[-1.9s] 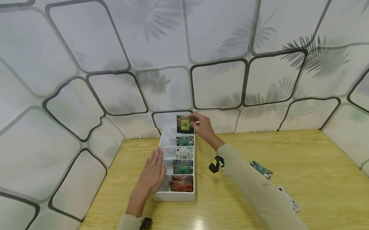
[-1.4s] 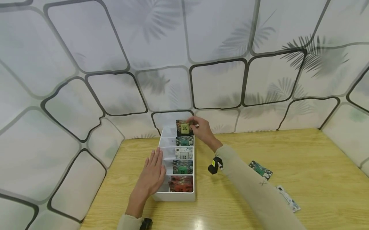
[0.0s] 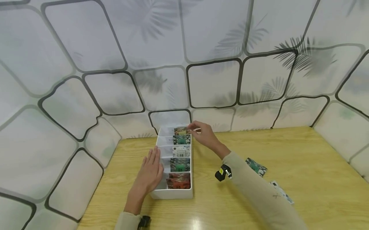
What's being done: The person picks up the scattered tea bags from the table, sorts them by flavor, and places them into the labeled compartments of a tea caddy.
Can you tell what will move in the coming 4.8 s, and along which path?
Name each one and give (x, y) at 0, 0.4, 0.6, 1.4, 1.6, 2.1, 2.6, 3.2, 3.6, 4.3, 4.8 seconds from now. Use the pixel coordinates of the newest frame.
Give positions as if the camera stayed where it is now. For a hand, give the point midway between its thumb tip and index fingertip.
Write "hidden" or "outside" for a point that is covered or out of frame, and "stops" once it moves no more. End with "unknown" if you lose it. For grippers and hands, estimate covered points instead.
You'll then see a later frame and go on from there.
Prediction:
green and black tea bag: (255, 168) (255, 168) (255, 168) (255, 168) (255, 168) (255, 168) (256, 171) (257, 171) (258, 168) (256, 161) (255, 153)
right hand: (189, 130) (198, 132) (204, 135) (232, 144) (237, 146) (246, 157) (250, 165) (250, 170) (251, 168) (249, 159) (248, 150)

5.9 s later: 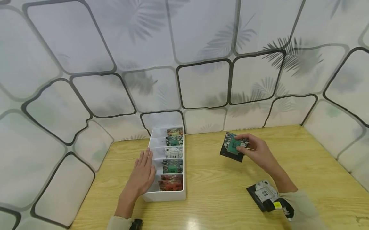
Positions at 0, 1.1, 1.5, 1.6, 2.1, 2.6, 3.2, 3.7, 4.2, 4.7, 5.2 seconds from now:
green and black tea bag: (234, 146) (213, 139) (202, 135) (199, 134) (187, 131) (177, 128) (173, 133) (173, 137) (174, 141) stops
right hand: (236, 143) (218, 135) (207, 130) (204, 130) (192, 127) (181, 123) (177, 129) (177, 134) (178, 135) (187, 136) (200, 142)

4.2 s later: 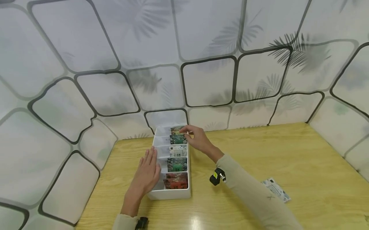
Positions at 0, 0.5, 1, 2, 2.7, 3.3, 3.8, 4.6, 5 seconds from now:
white and black tea bag: (275, 191) (275, 191) (275, 191) (275, 191) (275, 191) (274, 196) (272, 195) (278, 181) (276, 175)
right hand: (182, 134) (191, 134) (205, 140) (242, 153) (260, 169) (267, 186) (266, 191) (271, 174) (271, 167)

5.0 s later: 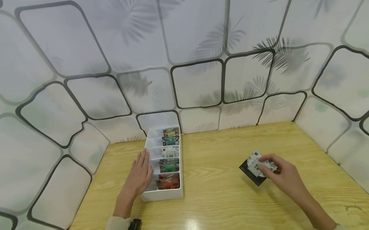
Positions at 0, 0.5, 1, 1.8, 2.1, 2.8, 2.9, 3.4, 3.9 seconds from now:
white and black tea bag: (257, 168) (248, 163) (240, 157) (216, 147) (206, 143) (188, 136) (185, 135) (172, 135) hidden
right hand: (258, 163) (251, 157) (241, 152) (217, 141) (207, 136) (190, 129) (188, 129) (175, 130) unknown

